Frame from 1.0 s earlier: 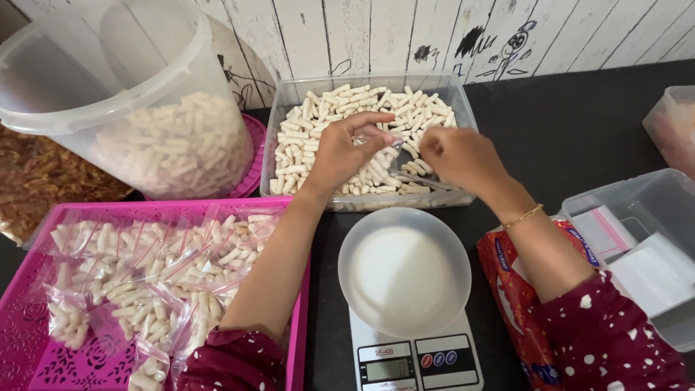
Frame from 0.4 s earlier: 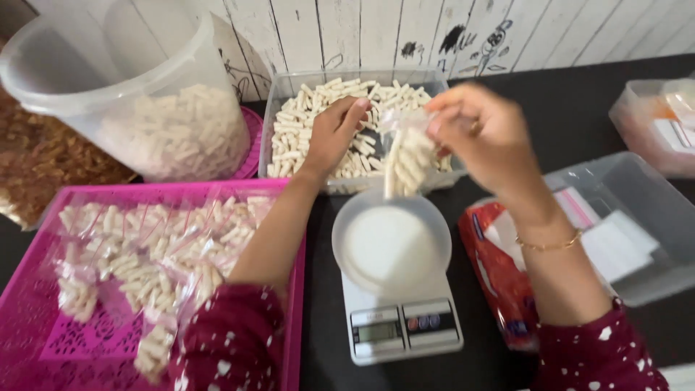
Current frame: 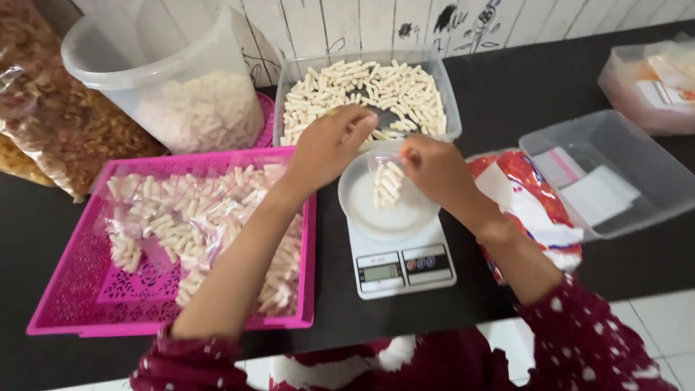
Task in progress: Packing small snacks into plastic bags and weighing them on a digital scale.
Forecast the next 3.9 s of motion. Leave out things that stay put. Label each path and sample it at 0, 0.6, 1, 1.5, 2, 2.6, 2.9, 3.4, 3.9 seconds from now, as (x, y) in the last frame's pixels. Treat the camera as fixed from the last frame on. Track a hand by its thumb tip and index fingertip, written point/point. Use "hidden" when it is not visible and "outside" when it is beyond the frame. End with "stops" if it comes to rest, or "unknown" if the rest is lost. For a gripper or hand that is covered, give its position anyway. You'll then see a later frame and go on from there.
small clear bag of white snack sticks: (388, 182) (380, 199) (380, 199) (371, 187) (372, 198) (299, 227) (249, 239) hidden hidden
empty small plastic zip bag: (598, 195) (598, 195) (598, 195) (598, 195) (598, 195) (598, 195) (595, 196) (589, 196) (582, 196)
left hand: (380, 121)/(378, 120) (340, 151)/(336, 139) (336, 148)/(331, 141) (359, 178)/(359, 165) (366, 183)/(364, 178) (156, 147)/(206, 130) (169, 235)/(199, 230) (366, 176)/(371, 177) (576, 173)/(570, 173)
right hand: (404, 157)/(407, 158) (408, 169)/(408, 165) (398, 177)/(404, 180) (356, 209)/(371, 168) (384, 179)/(384, 176) (314, 200)/(318, 202) (271, 260)/(268, 255) (543, 153)/(548, 146) (592, 200)/(616, 196)

